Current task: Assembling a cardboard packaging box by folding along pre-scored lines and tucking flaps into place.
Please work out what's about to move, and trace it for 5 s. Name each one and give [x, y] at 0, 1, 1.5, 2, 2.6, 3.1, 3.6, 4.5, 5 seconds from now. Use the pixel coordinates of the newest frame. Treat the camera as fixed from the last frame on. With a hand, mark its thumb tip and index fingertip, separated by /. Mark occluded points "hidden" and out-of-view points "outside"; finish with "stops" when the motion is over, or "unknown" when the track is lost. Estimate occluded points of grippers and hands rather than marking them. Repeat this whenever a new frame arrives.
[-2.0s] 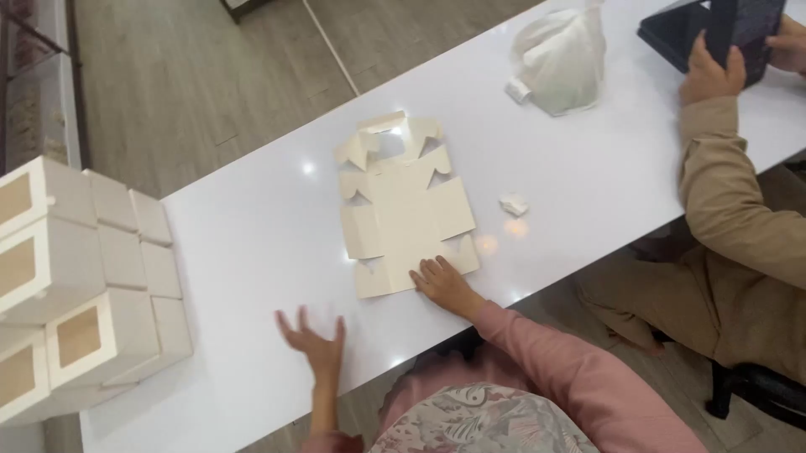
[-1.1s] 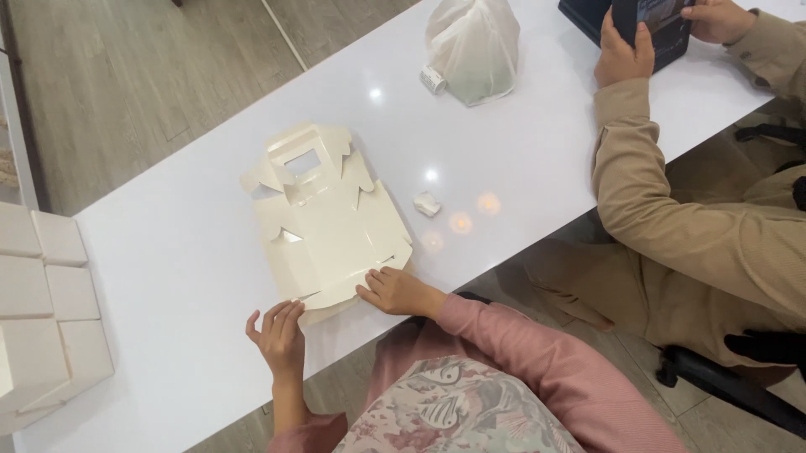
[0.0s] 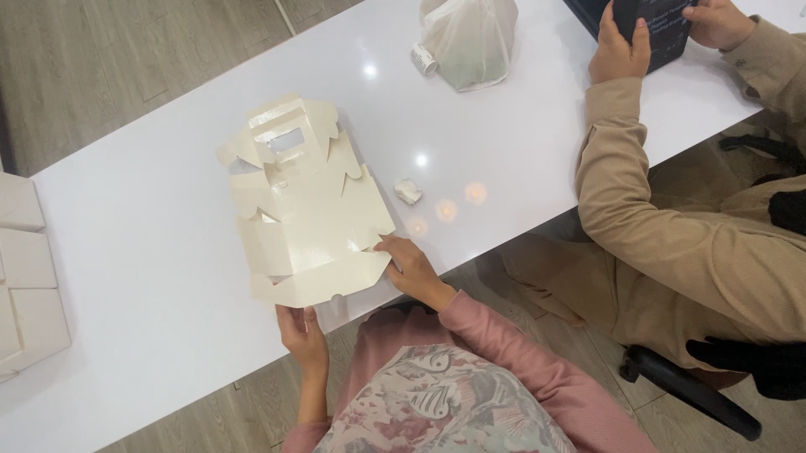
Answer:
cream cardboard box blank with window: [309, 208] [320, 201] [322, 199] [318, 197] [318, 197] [319, 196] [323, 197] [315, 201] [316, 200]
left hand: [305, 307]/[278, 288] [356, 299]/[333, 274] [350, 299]/[343, 273] [356, 300]/[347, 274] [355, 298]/[349, 274] [352, 296]/[352, 275] [355, 299]/[339, 266] [335, 293]/[279, 271] [309, 279]/[260, 274]
right hand: [390, 259]/[375, 249] [377, 276]/[366, 249] [374, 274]/[365, 247] [365, 284]/[359, 254] [360, 296]/[361, 258] [360, 293]/[360, 258] [365, 282]/[366, 243] [384, 274]/[381, 234] [384, 258]/[403, 238]

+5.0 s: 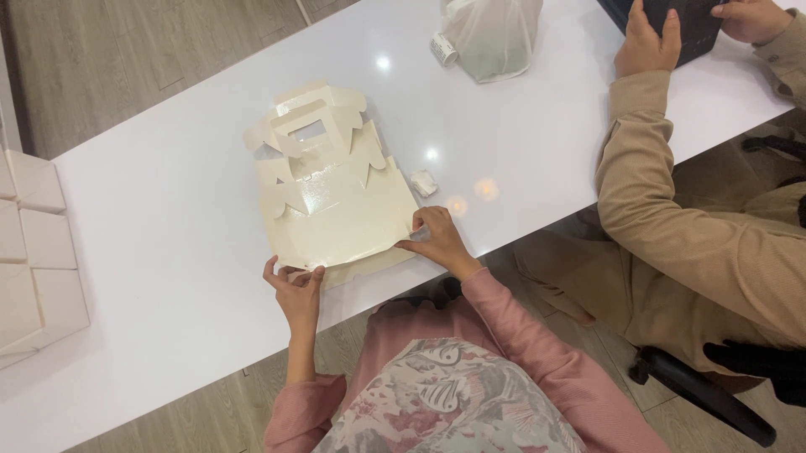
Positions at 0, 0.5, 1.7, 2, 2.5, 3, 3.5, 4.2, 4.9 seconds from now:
cream cardboard box blank with window: [330, 186] [335, 180] [347, 189] [343, 191] [342, 186] [348, 181] [350, 184] [351, 175] [352, 172]
left hand: [322, 265]/[273, 259] [331, 276]/[282, 268] [313, 275]/[301, 283] [312, 272]/[299, 280] [309, 246]/[295, 259] [311, 249]/[297, 265] [361, 264]/[369, 240] [369, 251]/[369, 227] [379, 250]/[378, 226]
right hand: [397, 247]/[417, 228] [398, 247]/[408, 235] [397, 239]/[406, 240] [401, 230]/[414, 237] [399, 223]/[408, 235] [412, 216]/[423, 218] [410, 215]/[423, 218] [410, 216]/[420, 216] [411, 214]/[418, 203]

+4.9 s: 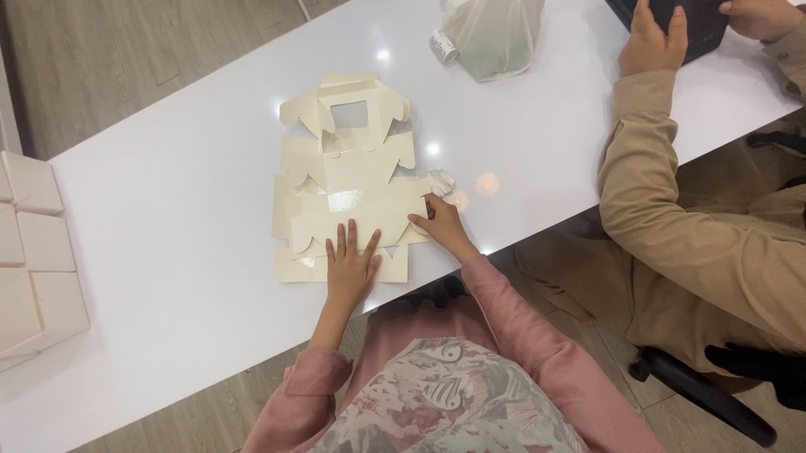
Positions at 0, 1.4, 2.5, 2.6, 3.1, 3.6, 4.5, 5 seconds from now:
cream cardboard box blank with window: [353, 176] [353, 176] [355, 183] [354, 185] [351, 189] [347, 186] [331, 196] [292, 210]
left hand: [380, 255]/[379, 231] [372, 261]/[366, 237] [348, 239]/[341, 214] [358, 234]/[353, 214] [392, 253]/[389, 245] [382, 214]/[381, 217] [364, 217]/[348, 200] [349, 251]/[325, 236]
right hand: [412, 219]/[419, 206] [414, 220]/[421, 213] [418, 239]/[411, 241] [419, 241]/[415, 241] [403, 260]/[397, 254] [395, 263]/[377, 255] [392, 271]/[386, 249] [370, 289]/[362, 263]

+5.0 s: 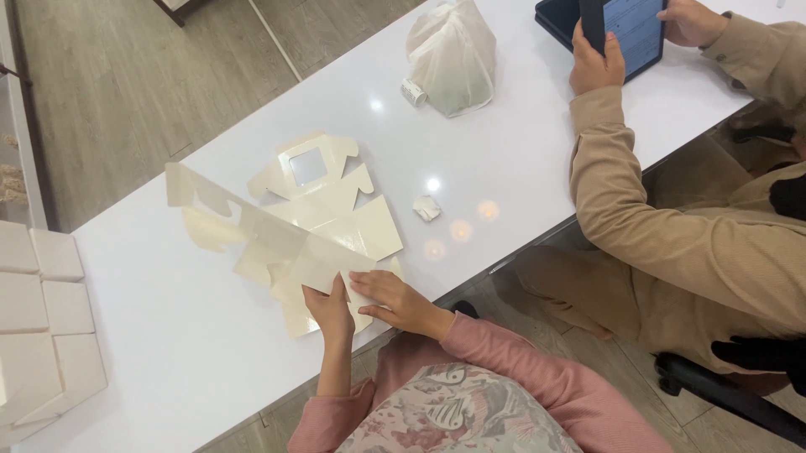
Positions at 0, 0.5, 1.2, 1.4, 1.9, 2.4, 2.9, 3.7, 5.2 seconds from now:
cream cardboard box blank with window: [283, 245] [276, 261] [274, 262] [276, 259] [283, 251] [285, 253] [289, 242] [298, 251] [337, 236]
left hand: [341, 279]/[318, 268] [333, 277]/[313, 267] [331, 282]/[315, 270] [330, 284]/[314, 271] [335, 283]/[325, 268] [337, 281]/[333, 266] [344, 286]/[340, 268] [345, 288]/[352, 269] [248, 311]/[236, 290]
right hand: [360, 311]/[350, 287] [365, 312]/[350, 288] [360, 314]/[349, 287] [359, 315]/[348, 287] [359, 311]/[352, 282] [361, 311]/[353, 281] [363, 304]/[356, 274] [365, 311]/[372, 287] [418, 248]/[402, 244]

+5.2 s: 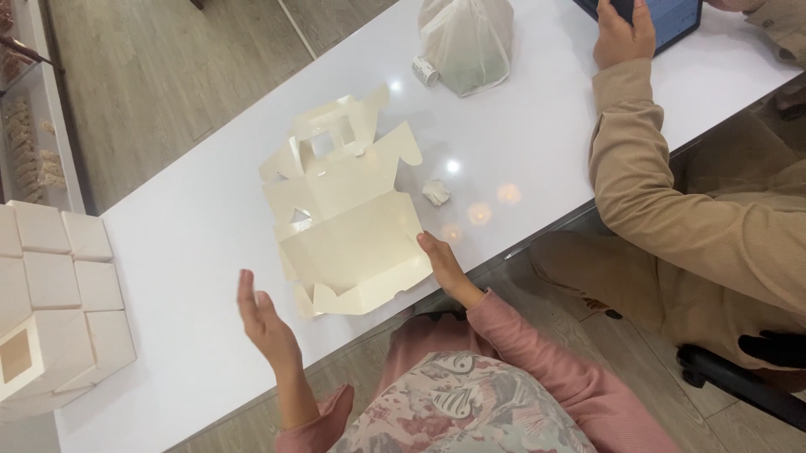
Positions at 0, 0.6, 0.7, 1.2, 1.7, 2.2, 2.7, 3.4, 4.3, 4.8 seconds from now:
cream cardboard box blank with window: [346, 220] [324, 226] [319, 227] [318, 241] [292, 238] [314, 256] [308, 239] [307, 270] [317, 278] [317, 277]
left hand: [257, 294]/[245, 273] [294, 285]/[292, 256] [306, 289]/[291, 261] [362, 300]/[326, 278] [343, 289]/[315, 293] [319, 278]/[308, 281] [341, 293]/[301, 263] [333, 301]/[322, 302] [361, 302]/[361, 293] [373, 295]/[378, 286]
right hand: [427, 234]/[412, 229] [405, 240]/[395, 242] [401, 240]/[394, 236] [394, 245]/[386, 232] [368, 299]/[356, 276] [373, 293]/[375, 289] [373, 291]/[371, 287] [367, 296]/[374, 296] [367, 285]/[370, 288] [385, 283]/[381, 287]

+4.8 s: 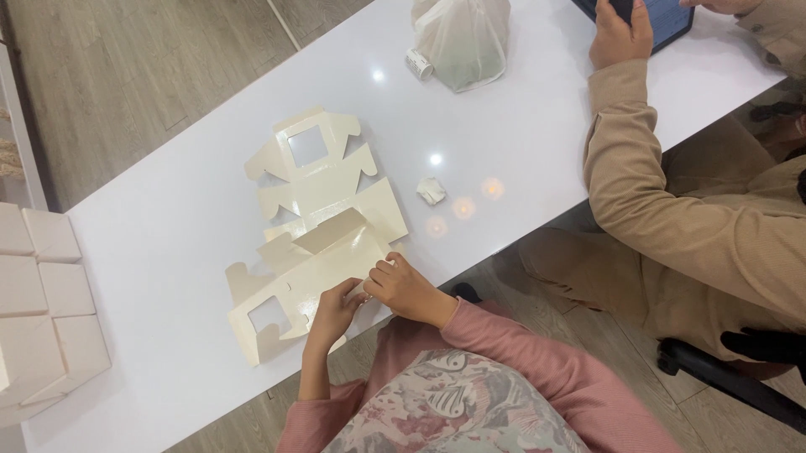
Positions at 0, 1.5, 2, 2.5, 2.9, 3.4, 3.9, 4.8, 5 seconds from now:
cream cardboard box blank with window: [309, 279] [318, 283] [317, 293] [314, 289] [315, 295] [314, 297] [314, 296] [307, 296] [306, 296]
right hand: [378, 284]/[375, 289] [371, 280]/[380, 282] [368, 287]/[377, 289] [371, 286]/[379, 286] [367, 293]/[351, 278] [368, 294]/[349, 283] [367, 294]/[348, 284] [366, 291]/[360, 277] [365, 292]/[358, 280]

